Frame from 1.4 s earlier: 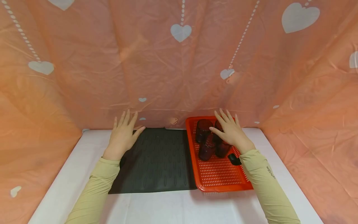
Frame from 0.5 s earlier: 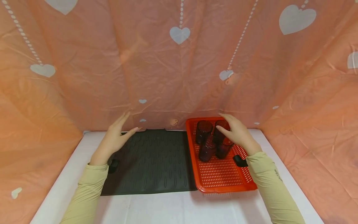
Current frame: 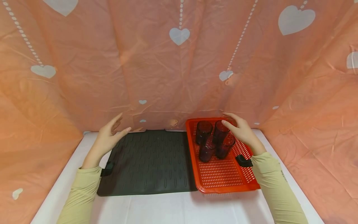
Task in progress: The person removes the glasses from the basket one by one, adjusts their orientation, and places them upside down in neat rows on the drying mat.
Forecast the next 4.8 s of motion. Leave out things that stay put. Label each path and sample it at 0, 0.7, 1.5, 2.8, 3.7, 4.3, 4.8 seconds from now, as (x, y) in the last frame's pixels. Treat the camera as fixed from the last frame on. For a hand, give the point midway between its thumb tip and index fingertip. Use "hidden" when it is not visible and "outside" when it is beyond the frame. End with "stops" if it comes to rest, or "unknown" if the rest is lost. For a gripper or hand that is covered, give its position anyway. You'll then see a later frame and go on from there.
left hand: (124, 120) (119, 124) (120, 132) (123, 137) (123, 138) stops
right hand: (220, 117) (229, 118) (234, 125) (226, 134) (224, 140) stops

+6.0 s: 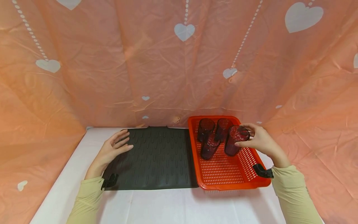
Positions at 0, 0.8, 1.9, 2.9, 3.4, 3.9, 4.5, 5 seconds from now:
dark purple translucent glass: (236, 140) (232, 130) (212, 125) (190, 131) (185, 134) (180, 136) (177, 137) (175, 137)
left hand: (126, 137) (129, 138) (135, 140) (144, 140) (152, 143) (160, 145) (166, 145) (168, 145)
right hand: (235, 136) (232, 125) (211, 119) (190, 126) (184, 129) (180, 131) (175, 132) (174, 132)

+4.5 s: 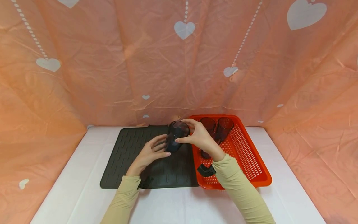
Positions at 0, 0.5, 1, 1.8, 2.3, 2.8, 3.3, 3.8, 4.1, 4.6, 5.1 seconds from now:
dark purple translucent glass: (177, 136) (175, 136) (175, 136) (174, 138) (171, 139) (167, 141) (157, 144) (147, 144) (143, 147) (134, 146) (125, 146)
left hand: (166, 144) (168, 144) (170, 143) (167, 143) (162, 143) (158, 142) (147, 142) (136, 143) (132, 146) (124, 147) (115, 145)
right hand: (175, 131) (174, 131) (176, 130) (179, 132) (180, 135) (179, 137) (191, 132) (204, 128) (210, 128) (217, 127) (218, 127)

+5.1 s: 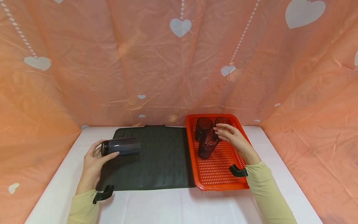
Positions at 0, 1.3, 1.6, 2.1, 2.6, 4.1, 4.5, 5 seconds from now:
dark purple translucent glass: (121, 147) (110, 148) (111, 149) (112, 149) stops
left hand: (109, 147) (102, 144) (104, 144) (106, 144) (107, 141) (109, 144) stops
right hand: (216, 127) (215, 129) (215, 129) (215, 130) (214, 130) (208, 134) (206, 137) (205, 140)

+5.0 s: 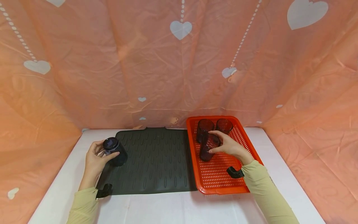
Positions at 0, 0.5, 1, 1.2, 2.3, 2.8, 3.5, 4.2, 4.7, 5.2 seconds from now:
dark purple translucent glass: (209, 148) (209, 148) (209, 148) (210, 148) (212, 150) (215, 146) (215, 139) (203, 132) (194, 131) (187, 132)
right hand: (207, 142) (207, 143) (207, 143) (206, 143) (209, 144) (212, 140) (213, 133) (203, 124) (193, 123) (187, 124)

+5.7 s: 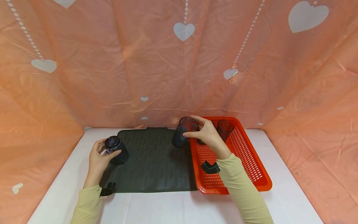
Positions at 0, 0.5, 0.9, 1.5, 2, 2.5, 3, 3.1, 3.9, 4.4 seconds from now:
dark purple translucent glass: (184, 132) (180, 133) (178, 134) (176, 134) (175, 133) (174, 131) (174, 131) (173, 131) (171, 131) (170, 132)
left hand: (110, 145) (110, 145) (110, 144) (109, 143) (106, 142) (117, 139) (136, 137) (139, 138) (150, 140) (155, 141)
right hand: (184, 124) (179, 125) (177, 126) (176, 125) stops

